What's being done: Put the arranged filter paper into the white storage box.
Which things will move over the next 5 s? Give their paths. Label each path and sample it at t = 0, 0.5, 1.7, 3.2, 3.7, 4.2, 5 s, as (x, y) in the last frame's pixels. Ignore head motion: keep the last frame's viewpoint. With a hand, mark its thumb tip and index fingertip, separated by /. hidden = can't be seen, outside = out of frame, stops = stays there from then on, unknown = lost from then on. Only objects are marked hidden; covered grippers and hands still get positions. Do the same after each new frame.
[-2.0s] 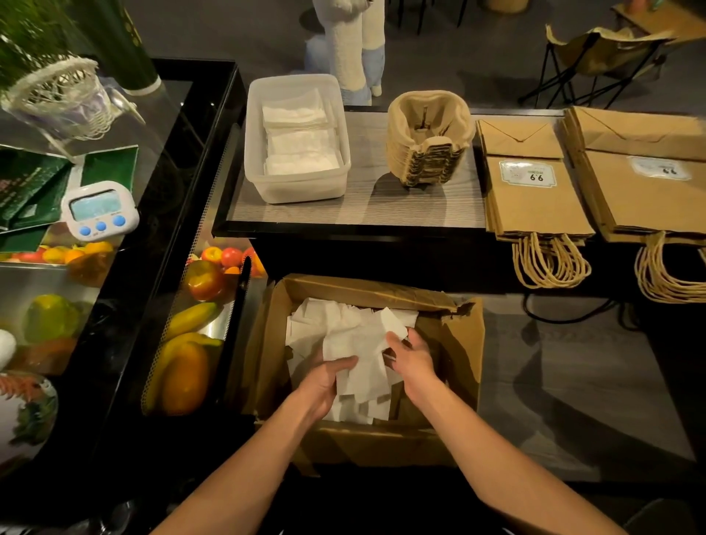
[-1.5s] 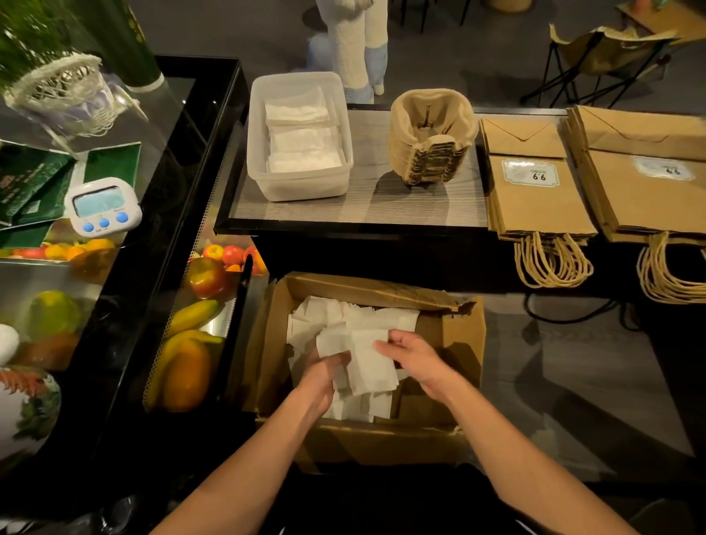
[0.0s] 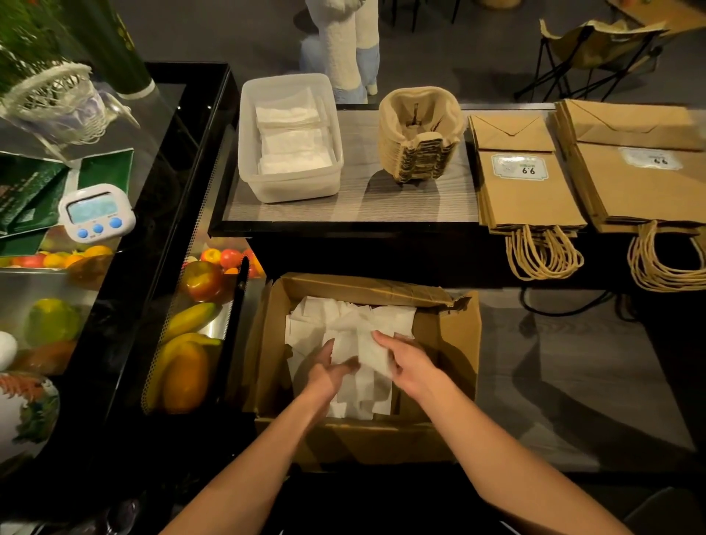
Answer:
stack of white filter papers: (355, 355) (364, 351) (359, 351) (364, 350) (364, 346) (369, 346) (364, 340)
left hand: (361, 360)/(347, 340) (373, 379)/(362, 347) (357, 366)/(345, 326) (344, 348)/(351, 325) (363, 328)/(364, 356) (362, 341)/(354, 322) (357, 334)/(348, 327)
right hand: (370, 337)/(373, 335) (385, 333)/(401, 326) (368, 346)/(382, 342) (380, 336)/(391, 315) (373, 334)/(387, 311) (378, 340)/(390, 319) (392, 337)/(399, 323)

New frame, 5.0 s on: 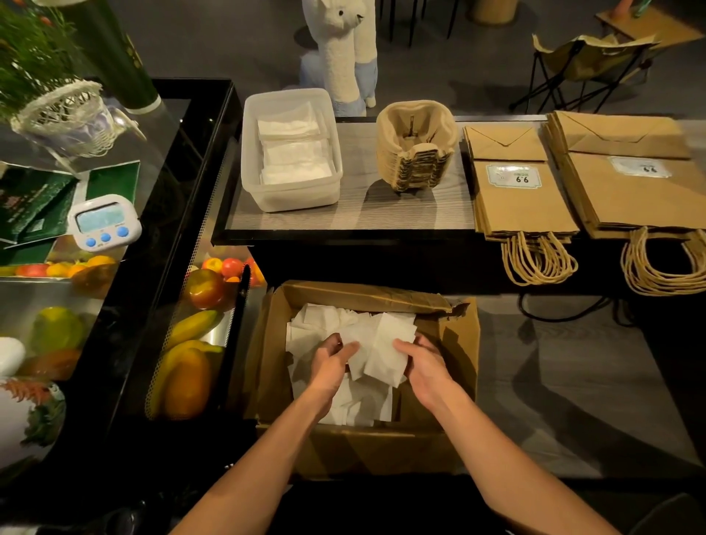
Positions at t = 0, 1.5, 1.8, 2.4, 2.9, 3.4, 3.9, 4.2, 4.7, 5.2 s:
stack of white filter papers: (364, 346) (343, 344) (340, 344) (356, 337) (351, 355) (354, 370) (355, 371) (355, 364) (354, 358) (353, 357)
left hand: (357, 341)/(348, 333) (331, 336)/(349, 326) (330, 331)/(344, 319) (350, 332)/(358, 330) (358, 342)/(380, 337) (369, 359)/(384, 362) (376, 353)/(388, 355) (370, 359)/(384, 359) (339, 315)/(377, 330) (333, 312)/(382, 327)
right hand: (391, 343)/(399, 330) (355, 343)/(349, 328) (359, 341)/(353, 343) (362, 336)/(375, 304) (362, 333)/(369, 307) (363, 328)/(361, 328) (363, 330)/(360, 332) (374, 306)/(368, 307) (358, 326)/(354, 326) (359, 336)/(358, 327)

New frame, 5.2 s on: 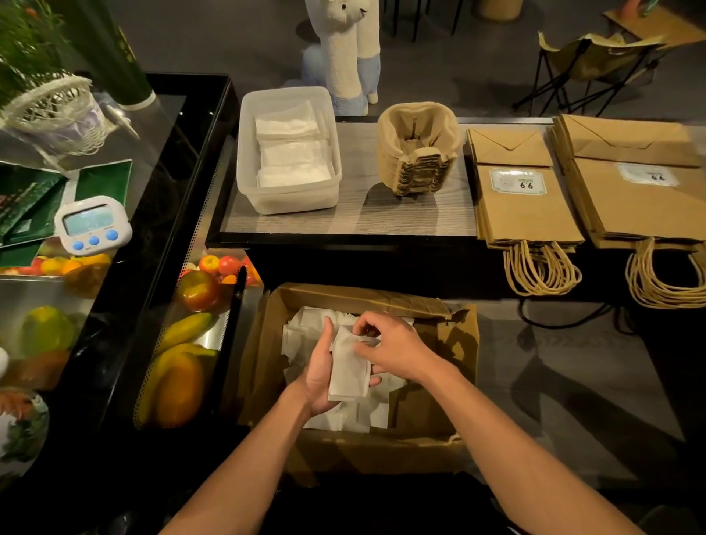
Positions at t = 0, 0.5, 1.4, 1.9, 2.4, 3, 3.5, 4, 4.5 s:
stack of white filter papers: (350, 365) (351, 359) (330, 372) (332, 371) (336, 371) (337, 371) (351, 361) (347, 359) (356, 351)
left hand: (330, 318)/(379, 334) (360, 322)/(385, 345) (336, 352)/(347, 350) (339, 351)/(349, 350) (343, 352)/(354, 351) (344, 352)/(354, 353) (348, 324)/(365, 339) (352, 328)/(360, 334) (355, 336)/(368, 339)
right hand: (356, 343)/(355, 334) (353, 333)/(352, 313) (377, 361)/(398, 348) (391, 349)/(399, 341) (411, 342)/(410, 345) (385, 364)/(388, 347) (379, 349)/(382, 324) (377, 340)/(376, 334) (360, 344)/(362, 332)

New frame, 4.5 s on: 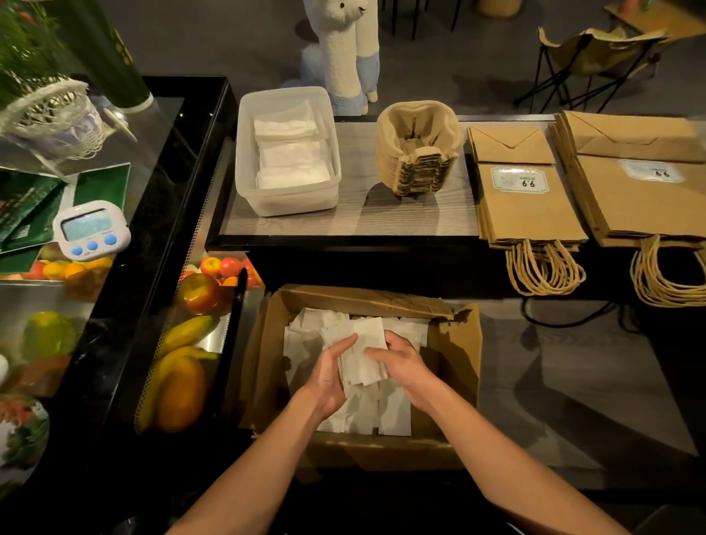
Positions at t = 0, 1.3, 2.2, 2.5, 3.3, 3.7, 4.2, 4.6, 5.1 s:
stack of white filter papers: (357, 353) (349, 374) (352, 379) (348, 378) (352, 367) (343, 376) (340, 366) (343, 369) (349, 370)
left hand: (356, 338)/(370, 340) (360, 361)/(364, 360) (360, 362)/(366, 367) (355, 361)/(360, 365) (339, 335)/(362, 348) (359, 358)/(355, 361) (354, 351)/(330, 351) (359, 352)/(338, 348) (352, 351)/(364, 354)
right hand: (361, 346)/(363, 333) (400, 365)/(410, 358) (395, 377)/(412, 360) (408, 366)/(409, 359) (388, 354)/(387, 344) (392, 368)/(392, 359) (395, 365)/(392, 351) (395, 363)/(392, 362) (359, 365)/(368, 355)

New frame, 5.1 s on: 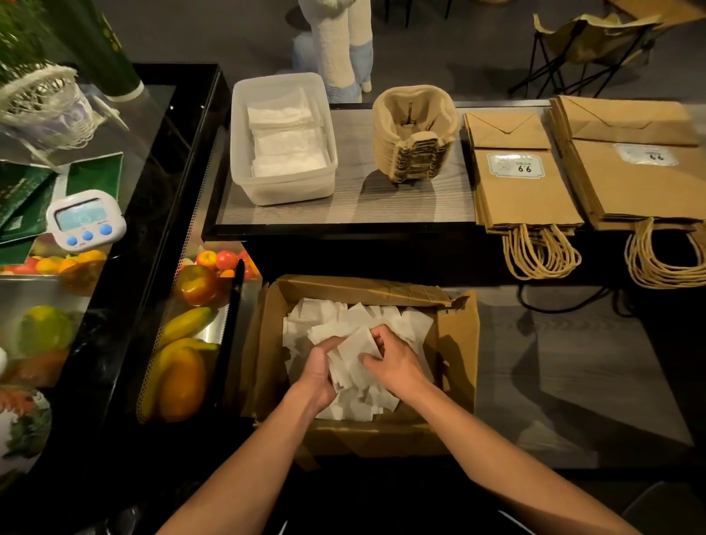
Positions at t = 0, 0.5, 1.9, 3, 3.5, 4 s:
stack of white filter papers: (349, 357) (353, 359) (344, 359) (357, 341) (352, 351) (353, 359)
left hand: (352, 338)/(363, 342) (352, 336)/(361, 342) (350, 336)/(354, 340) (328, 314)/(364, 324) (361, 343)/(372, 346) (366, 348)/(375, 347)
right hand: (358, 353)/(367, 343) (366, 354)/(364, 342) (389, 332)/(389, 326) (359, 325)/(365, 305) (363, 324)/(365, 290) (363, 312)/(356, 301)

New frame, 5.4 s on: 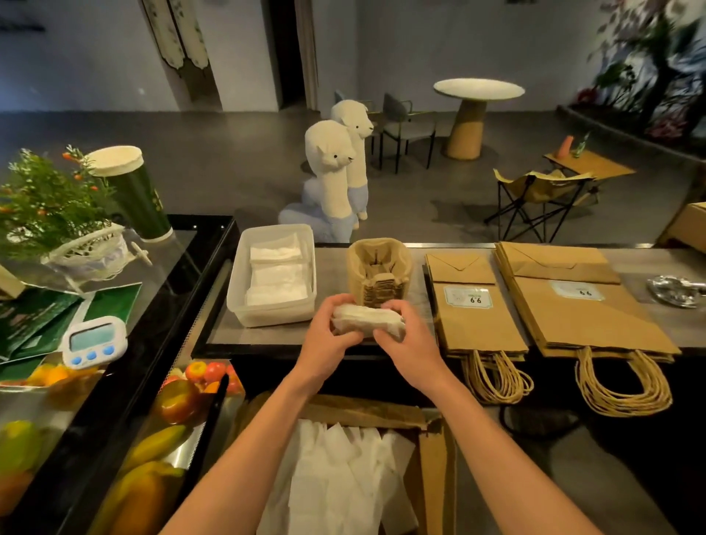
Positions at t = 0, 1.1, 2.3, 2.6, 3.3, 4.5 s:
left hand: (361, 334)/(356, 298) (363, 327)/(361, 299) (360, 319)/(349, 290) (354, 316)/(358, 300) (363, 329)/(361, 305) (330, 313)/(351, 307)
right hand: (375, 330)/(379, 306) (386, 326)/(381, 308) (387, 321)/(394, 290) (375, 355)/(375, 312) (382, 329)/(385, 303) (376, 329)/(371, 319)

